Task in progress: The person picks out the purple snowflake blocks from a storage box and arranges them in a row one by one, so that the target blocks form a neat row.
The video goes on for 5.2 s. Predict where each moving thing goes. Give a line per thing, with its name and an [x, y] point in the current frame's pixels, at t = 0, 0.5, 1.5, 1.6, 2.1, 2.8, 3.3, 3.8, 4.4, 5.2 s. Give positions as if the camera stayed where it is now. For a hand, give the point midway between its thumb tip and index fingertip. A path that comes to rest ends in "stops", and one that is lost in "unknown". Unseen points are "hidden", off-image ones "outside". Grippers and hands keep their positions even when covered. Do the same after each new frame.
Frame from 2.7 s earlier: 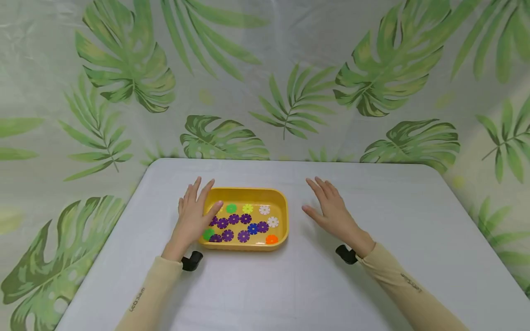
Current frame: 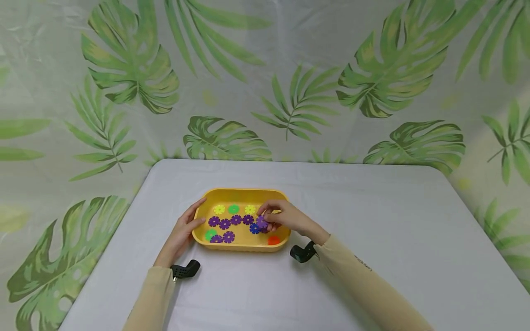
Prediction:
purple snowflake block: [262, 222] [307, 211] [305, 215] stops
purple snowflake block: [229, 237] [229, 237] [229, 237] [229, 237] [229, 238] [243, 227] [303, 207] [320, 215] stops
right hand: [265, 216] [311, 207] [256, 212] [245, 219] [230, 234] [247, 221] [306, 202] [323, 209] [266, 208] [220, 237]

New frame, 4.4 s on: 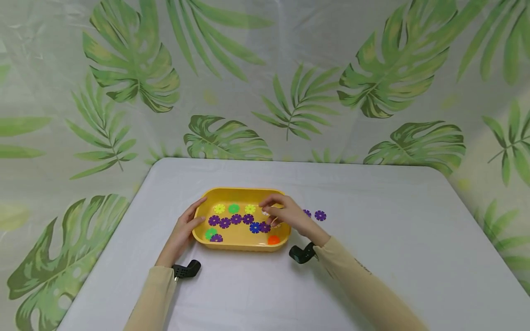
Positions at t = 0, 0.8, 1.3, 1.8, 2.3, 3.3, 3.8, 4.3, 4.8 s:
purple snowflake block: [216, 238] [218, 239] [228, 231] [285, 207] [336, 215] stops
right hand: [266, 207] [220, 236] [232, 224] [290, 201] [340, 210] [273, 205] [260, 218] [264, 225] [268, 215]

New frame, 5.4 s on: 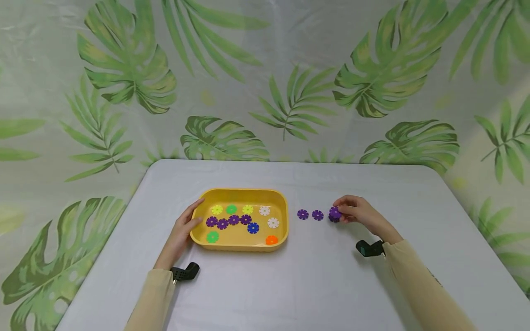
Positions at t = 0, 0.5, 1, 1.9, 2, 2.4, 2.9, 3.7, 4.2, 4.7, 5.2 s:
purple snowflake block: [335, 211] [351, 219] stops
purple snowflake block: [234, 220] [234, 220] [234, 220] [234, 220] [234, 220] [229, 226] [231, 226] [280, 203] [351, 210] [364, 218] [365, 220]
right hand: [338, 206] [355, 212] [304, 195] [235, 214] [235, 215] [231, 217] [232, 224] [281, 198] [350, 204] [364, 214] [336, 196]

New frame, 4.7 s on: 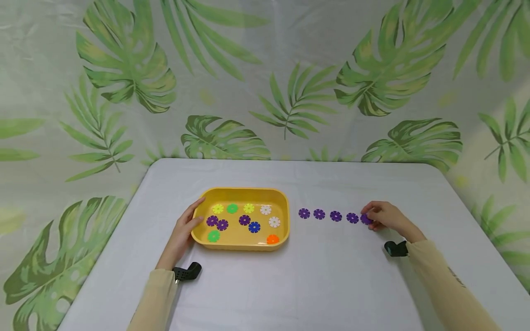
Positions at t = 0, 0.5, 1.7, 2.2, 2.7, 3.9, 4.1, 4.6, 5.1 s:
purple snowflake block: [244, 220] [244, 220] [244, 219] [243, 216] [279, 202] [384, 220] stops
right hand: [366, 213] [338, 195] [243, 213] [245, 212] [280, 196] [381, 207] [360, 195] [265, 194] [226, 214]

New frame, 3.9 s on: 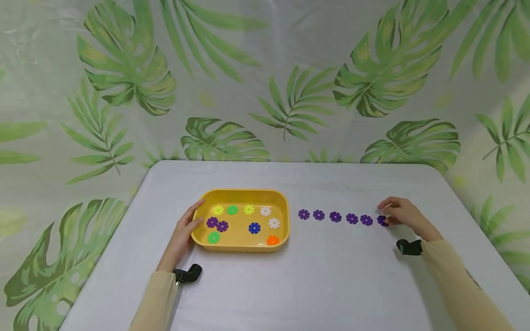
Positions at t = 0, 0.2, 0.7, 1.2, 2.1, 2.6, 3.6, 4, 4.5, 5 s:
purple snowflake block: [222, 226] [222, 226] [222, 226] [222, 226] [231, 219] [279, 199] [396, 219] stops
right hand: [381, 208] [359, 196] [264, 195] [226, 215] [230, 214] [279, 196] [395, 214] [396, 211] [330, 191] [245, 201]

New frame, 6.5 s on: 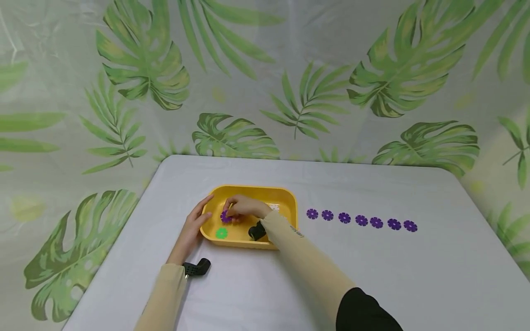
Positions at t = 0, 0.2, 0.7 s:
purple snowflake block: [226, 216] [238, 208] [302, 196]
right hand: [230, 213] [242, 205] [304, 192]

